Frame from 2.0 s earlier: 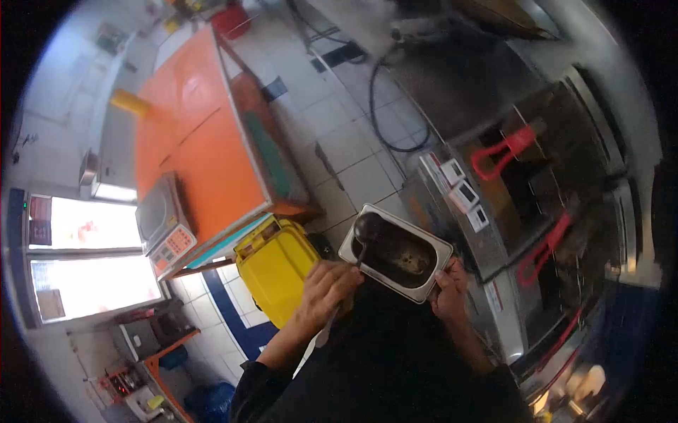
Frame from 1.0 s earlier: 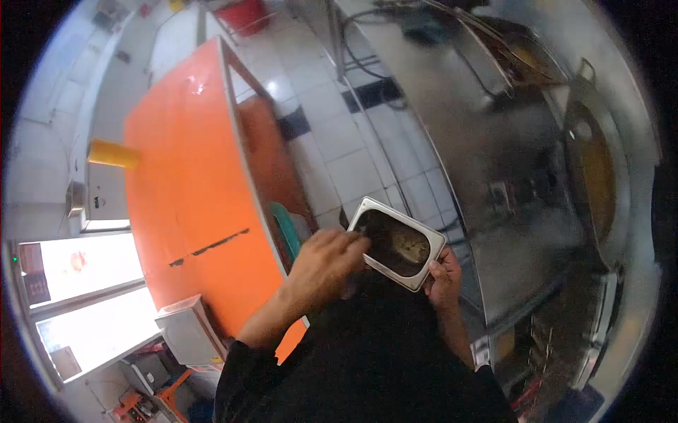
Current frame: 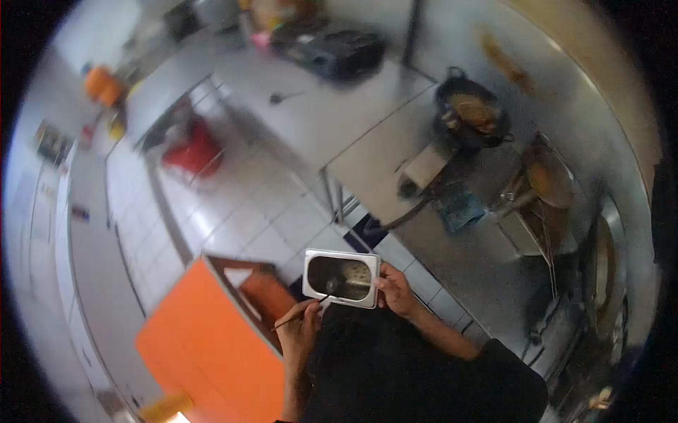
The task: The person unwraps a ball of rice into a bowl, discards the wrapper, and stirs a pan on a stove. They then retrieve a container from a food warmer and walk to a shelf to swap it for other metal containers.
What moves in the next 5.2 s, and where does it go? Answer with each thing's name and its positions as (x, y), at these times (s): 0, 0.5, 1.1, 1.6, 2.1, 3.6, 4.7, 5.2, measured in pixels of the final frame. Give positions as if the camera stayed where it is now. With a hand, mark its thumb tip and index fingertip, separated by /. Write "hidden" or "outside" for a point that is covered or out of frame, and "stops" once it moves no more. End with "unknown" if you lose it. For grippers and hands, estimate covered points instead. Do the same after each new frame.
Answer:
rectangular steel food container: (341, 278) (348, 145) (349, 130) stops
long black ladle: (312, 305) (285, 159) (374, 76) (491, 110) (488, 99) (480, 104) (487, 102) (479, 97)
left hand: (308, 314)/(313, 313) (271, 156)/(280, 159) (353, 61)/(359, 68) (495, 109)/(491, 106) (496, 96)/(489, 92) (490, 94)/(481, 92) (493, 100)/(485, 97) (488, 92)/(479, 89)
right hand: (376, 289)/(374, 291) (369, 159)/(364, 155) (410, 196)/(404, 197) (440, 241)/(438, 244) (437, 243)/(438, 247) stops

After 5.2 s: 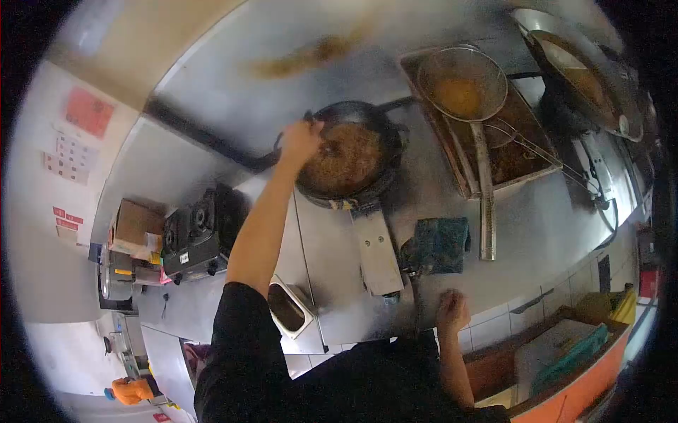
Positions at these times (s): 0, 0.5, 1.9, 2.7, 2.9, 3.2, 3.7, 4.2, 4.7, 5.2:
long black ladle: (320, 135) (337, 122) (328, 133) (319, 141) (329, 153) (330, 147) (313, 141) (313, 130) (317, 138) (309, 141)
left hand: (318, 121)/(310, 128) (331, 117)/(326, 121) (326, 121)/(318, 120) (321, 136)/(317, 141) (321, 138)/(315, 142) (325, 133)/(317, 136) (311, 126)/(305, 130) (318, 122)/(306, 128) (318, 124)/(308, 129) (310, 126)/(302, 131)

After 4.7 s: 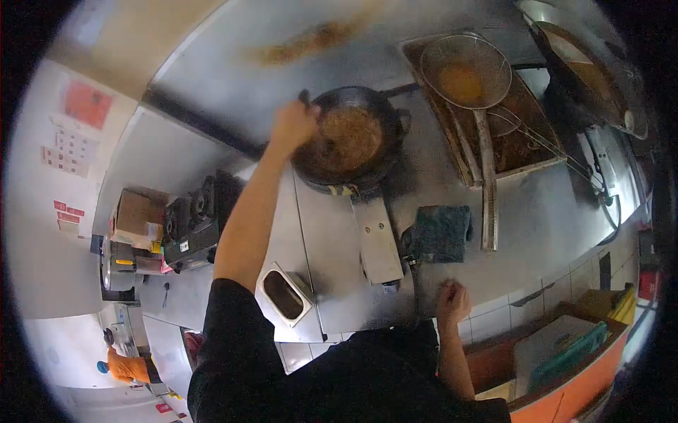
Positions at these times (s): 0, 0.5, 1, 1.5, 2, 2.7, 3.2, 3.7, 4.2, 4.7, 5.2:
long black ladle: (317, 123) (309, 125) (334, 112) (340, 115) (324, 130) (333, 117) (321, 98) (320, 202) (263, 216) (265, 314) (261, 322)
left hand: (317, 109)/(308, 113) (310, 110)/(302, 116) (334, 100)/(322, 108) (337, 103)/(326, 113) (318, 115)/(311, 120) (326, 101)/(314, 105) (323, 92)/(313, 99) (309, 222)/(319, 207) (246, 235)/(255, 224) (248, 333)/(255, 324) (242, 339)/(250, 332)
right hand: (451, 284)/(453, 284) (450, 286)/(453, 284) (450, 285)/(453, 285) (450, 284)/(453, 284) (449, 285)/(453, 284) (450, 284)/(453, 283) (450, 285)/(454, 284) (448, 284)/(452, 283) (383, 289)/(390, 294) (390, 287)/(395, 289) (387, 292)/(393, 289)

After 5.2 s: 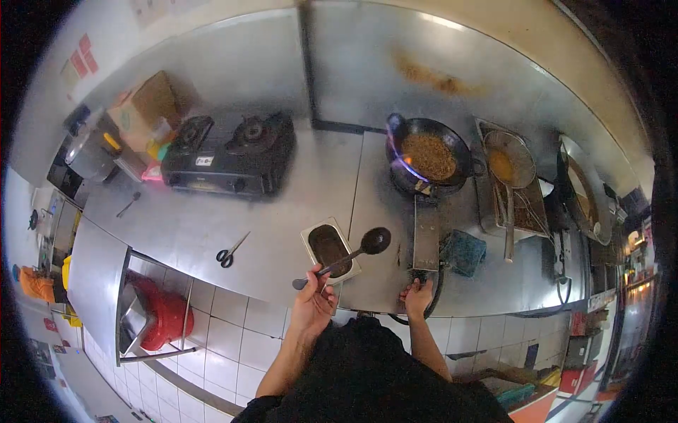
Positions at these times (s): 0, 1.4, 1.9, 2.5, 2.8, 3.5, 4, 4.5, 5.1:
long black ladle: (343, 260) (317, 242) (312, 246) hidden hidden hidden hidden hidden hidden
left hand: (305, 274)/(317, 268) (297, 255)/(303, 249) (301, 245)/(293, 248) (173, 374)/(157, 369) (168, 388)/(164, 386) outside outside (119, 404)/(123, 407) (73, 369)/(75, 373)
right hand: (416, 281)/(419, 281) (462, 264)/(466, 258) (458, 264)/(466, 259) (217, 340)/(216, 324) (186, 336)/(187, 323) (98, 371)/(99, 370) (97, 369)/(99, 367) (66, 347)/(67, 347) (80, 330)/(81, 327)

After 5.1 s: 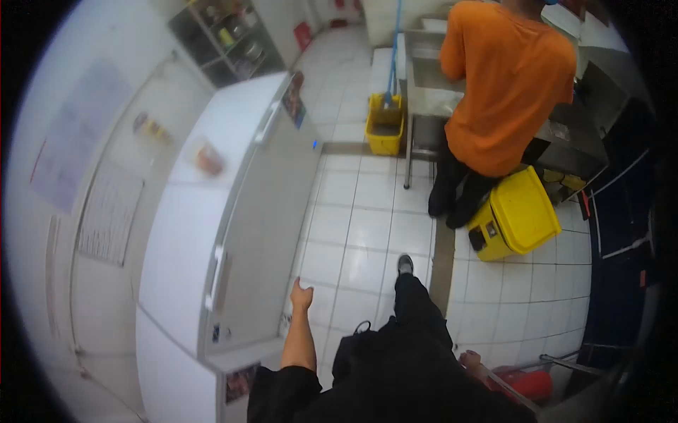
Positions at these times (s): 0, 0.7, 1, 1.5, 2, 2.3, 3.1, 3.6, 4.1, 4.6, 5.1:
small black measuring scoop: hidden hidden (248, 9) (248, 9) (251, 11) (252, 12) (262, 68) (269, 155) (298, 305) (265, 381) (225, 235)
left hand: (312, 292)/(299, 281) (284, 143)/(284, 152) (289, 100)/(289, 108) (260, 95)/(264, 101) unknown
right hand: (458, 351)/(461, 344) (353, 84)/(354, 88) (315, 60)/(317, 64) (262, 13)/(265, 15) unknown

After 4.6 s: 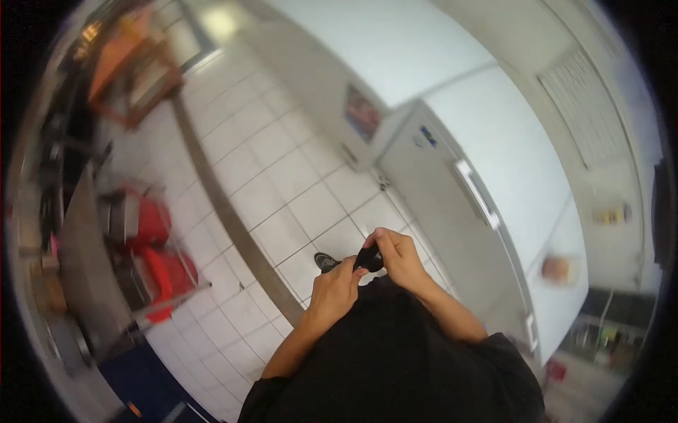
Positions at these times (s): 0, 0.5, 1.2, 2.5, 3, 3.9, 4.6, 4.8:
small black measuring scoop: (368, 259) (507, 328) (541, 399) (573, 348) (576, 351) (573, 348) (567, 345) (568, 341)
rectangular steel lid: hidden hidden hidden hidden hidden (635, 330) (620, 359) (608, 346)
left hand: (364, 271)/(356, 261) (485, 331)/(494, 316) (533, 391)/(528, 389) (566, 347)/(563, 346) (567, 350)/(566, 347) (563, 350)/(562, 346) stops
right hand: (376, 237)/(369, 246) (531, 322)/(519, 301) (538, 402)/(541, 393) (615, 351)/(615, 349) unknown

